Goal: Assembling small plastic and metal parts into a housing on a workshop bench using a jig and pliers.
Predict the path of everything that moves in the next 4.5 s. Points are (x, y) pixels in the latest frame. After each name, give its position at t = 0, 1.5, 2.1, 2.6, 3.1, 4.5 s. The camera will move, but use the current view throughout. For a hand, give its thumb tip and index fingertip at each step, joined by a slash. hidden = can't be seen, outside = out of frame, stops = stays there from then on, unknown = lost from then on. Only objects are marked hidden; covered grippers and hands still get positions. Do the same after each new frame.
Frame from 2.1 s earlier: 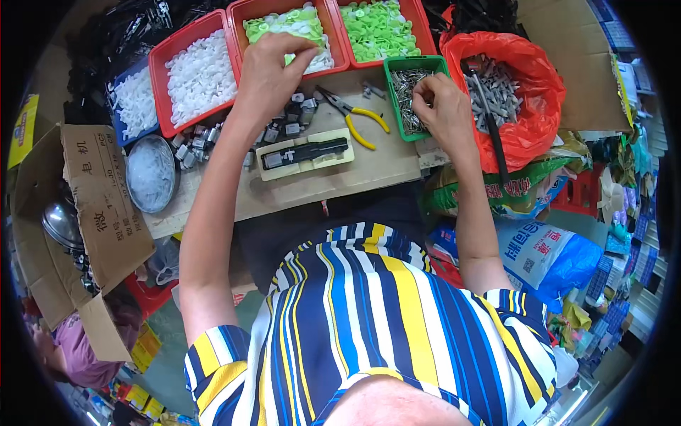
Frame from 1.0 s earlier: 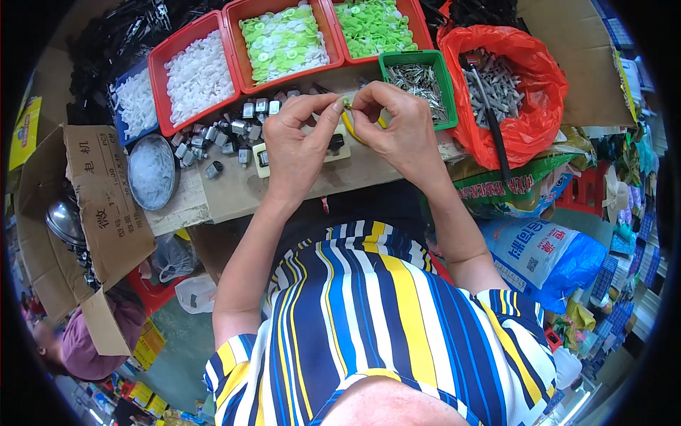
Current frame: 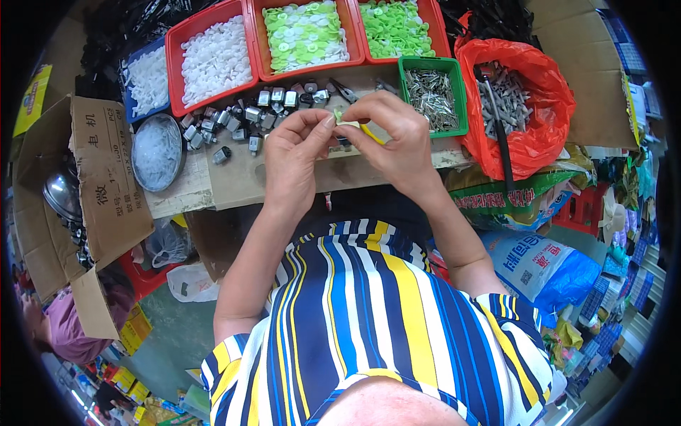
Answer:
small green plastic gear: (338, 115) (308, 144) hidden hidden hidden hidden
thin metal pin: hidden hidden hidden hidden (433, 96) (378, 93)
left hand: (328, 118)/(331, 116) (309, 164)/(312, 152) (331, 128)/(330, 115) (390, 44)/(392, 40) (407, 46)/(407, 42) (362, 93)/(368, 98)
right hand: (343, 129)/(352, 119) (319, 144)/(319, 138) (430, 106)/(433, 100) (434, 103)/(438, 100) (435, 101)/(440, 100) (385, 98)/(382, 86)

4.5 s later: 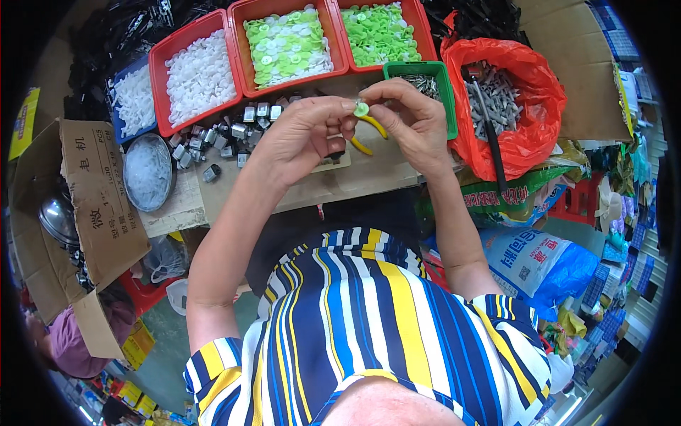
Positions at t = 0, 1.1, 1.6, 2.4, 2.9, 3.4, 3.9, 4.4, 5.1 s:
small green plastic gear: (361, 109) (334, 131) (310, 150) (300, 155) stops
thin metal pin: (363, 103) (340, 131) hidden hidden hidden hidden hidden hidden hidden
left hand: (346, 105)/(352, 109) (336, 139)/(336, 115) (296, 160)/(290, 140) (306, 180)/(307, 163) (302, 176)/(302, 160) (309, 178)/(307, 163) (223, 177)/(215, 163) (150, 133)/(144, 129) (107, 92)/(115, 92)
right hand: (370, 108)/(366, 97) (344, 135)/(346, 126) (324, 151)/(328, 146) (314, 154)/(312, 146) (344, 154)/(331, 144) (477, 110)/(474, 93) (481, 93)/(481, 73) (476, 89)/(475, 72) (475, 97)/(474, 80)

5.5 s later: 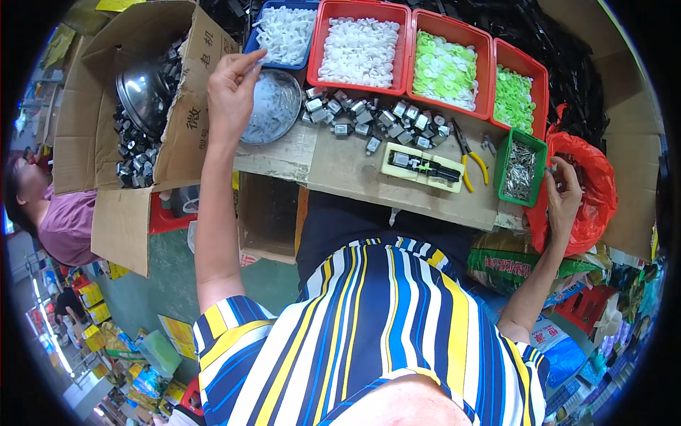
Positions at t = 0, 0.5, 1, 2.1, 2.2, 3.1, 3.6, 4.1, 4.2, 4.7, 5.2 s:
black plastic housing cover: hidden hidden hidden hidden hidden hidden hidden hidden hidden (560, 103) (485, 130)
grey plastic shaft: (552, 168) (550, 171) (545, 162) (448, 154) (442, 158) (443, 171) (442, 172) (445, 173) (445, 175) (448, 173) (457, 177)
small white plastic piece: (256, 66) (282, 82) (276, 103) (417, 142) (419, 148) (422, 163) hidden hidden hidden hidden hidden
left hand: (260, 67)/(263, 50) (279, 84)/(282, 79) (273, 106)/(275, 99) (412, 143)/(413, 135) (411, 145)/(413, 136) (412, 170)/(419, 153) (424, 171)/(427, 165) (423, 172)/(427, 165) (422, 174)/(426, 167) (421, 168)/(425, 160) (465, 153)/(461, 124)
right hand: (549, 173)/(553, 160) (548, 176)/(552, 162) (539, 165)/(541, 154) (461, 160)/(459, 145) (456, 164)/(455, 151) (458, 170)/(454, 167) (452, 176)/(457, 173) (460, 179)/(468, 169) (481, 158)/(487, 149) (562, 112)/(565, 107) (485, 158)/(497, 140)

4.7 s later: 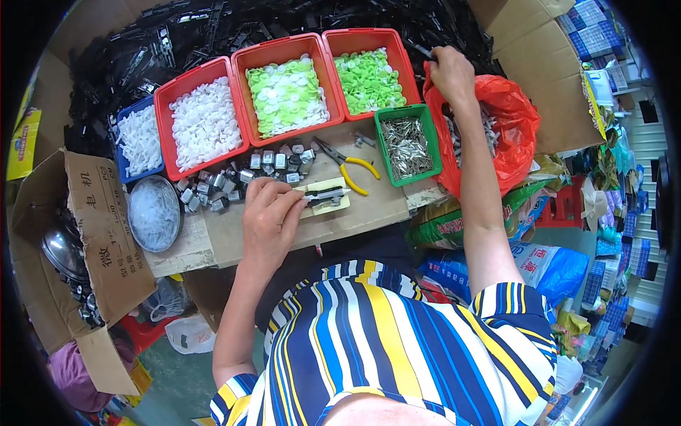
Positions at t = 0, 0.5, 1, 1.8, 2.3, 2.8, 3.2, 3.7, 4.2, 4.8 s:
black-handled hammer: (465, 158) (465, 158) (465, 158) (465, 158) (465, 158) (471, 139) (383, 206) (363, 222) (371, 213) (357, 216)
black plastic housing cover: (428, 53) (348, 155) (292, 233) (276, 228) (298, 221) (320, 218) (316, 223) (302, 228) stops
left hand: (301, 203)/(300, 195) (326, 171)/(315, 142) (313, 201)/(322, 193) (264, 200)/(251, 183) (309, 226)/(289, 185) (315, 216)/(302, 185) (311, 212)/(302, 183) (312, 210)/(302, 182) (311, 211)/(302, 182) (317, 232)/(313, 203)
right hand: (433, 61)/(435, 54) (354, 162)/(357, 137) (342, 200)/(324, 179) (321, 207)/(315, 188) (409, 145)/(414, 129) (470, 138)/(473, 134) (382, 212)/(379, 192) (371, 227)/(363, 202) (369, 219)/(365, 193) (358, 216)/(348, 188)

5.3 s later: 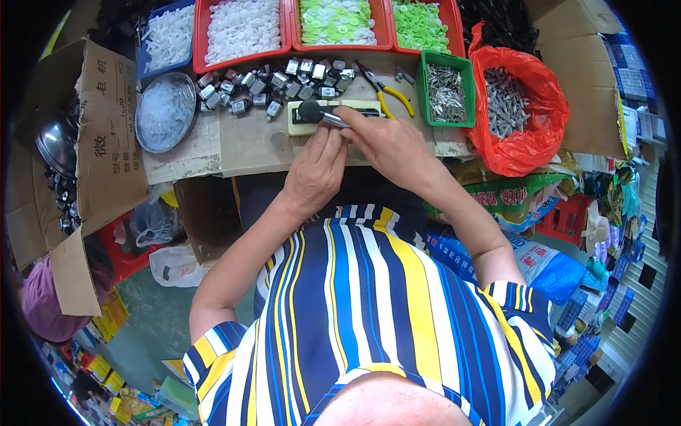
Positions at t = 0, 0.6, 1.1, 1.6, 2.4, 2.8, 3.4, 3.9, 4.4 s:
yellow-handled pliers: (379, 87) (379, 87) (379, 87) (379, 87) (386, 94) (391, 111) (391, 137) (379, 149) (392, 92)
black-handled hammer: (346, 125) (380, 126) (417, 132) (504, 108) (498, 121) stops
black plastic housing base: hidden hidden hidden hidden (321, 113) (328, 114) (328, 156) (319, 186) hidden
black plastic housing cover: (334, 112) (334, 112) (334, 112) (359, 114) (320, 106) (333, 106) (328, 147) (321, 176) hidden
left hand: (337, 157)/(343, 130) (322, 147)/(323, 116) (344, 138)/(343, 107) (340, 125)/(344, 99) (326, 126)/(325, 102) (346, 115)/(338, 101) (348, 132)/(356, 143) (320, 154)/(347, 182) (224, 226)/(214, 223)
right hand: (351, 135)/(348, 111) (379, 137)/(377, 113) (414, 143)/(416, 129) (501, 102)/(505, 97) (400, 114)/(400, 108) (407, 134)/(391, 124) (400, 147)/(396, 140) (390, 163)/(381, 153) (398, 111)/(398, 106)

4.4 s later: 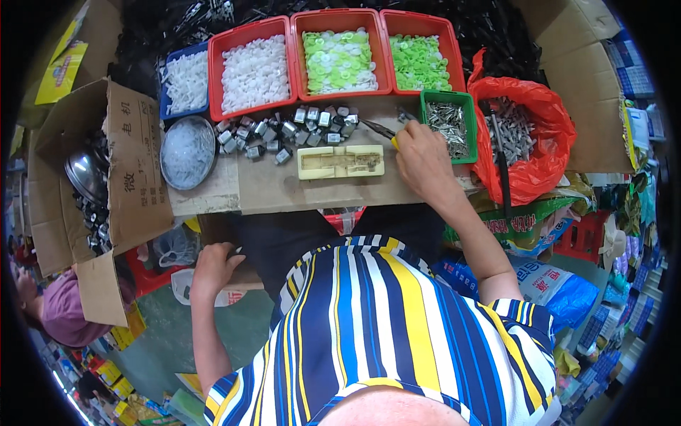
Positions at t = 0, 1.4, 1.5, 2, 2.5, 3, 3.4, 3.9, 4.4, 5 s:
yellow-handled pliers: (393, 136) (378, 129) stops
black plastic housing base: hidden hidden hidden hidden hidden hidden (340, 76) (328, 160) stops
small silver motor: (283, 155) (277, 157) (277, 158) (279, 159) (279, 159) (280, 158) (272, 156) (279, 167) (281, 167) (302, 162)
left hand: (243, 255)/(234, 251) (279, 168)/(277, 158) (279, 167)/(277, 157) (279, 170)/(278, 160) (280, 170)/(278, 161) (283, 170)/(280, 160) (272, 166)/(272, 153) (280, 173)/(277, 158) (281, 174)/(279, 161) (297, 165)/(300, 156)
right hand: (402, 151)/(402, 145) outside outside outside outside outside (355, 71)/(339, 64) (351, 167)/(349, 161) (351, 171)/(350, 164) (314, 175)/(317, 157)

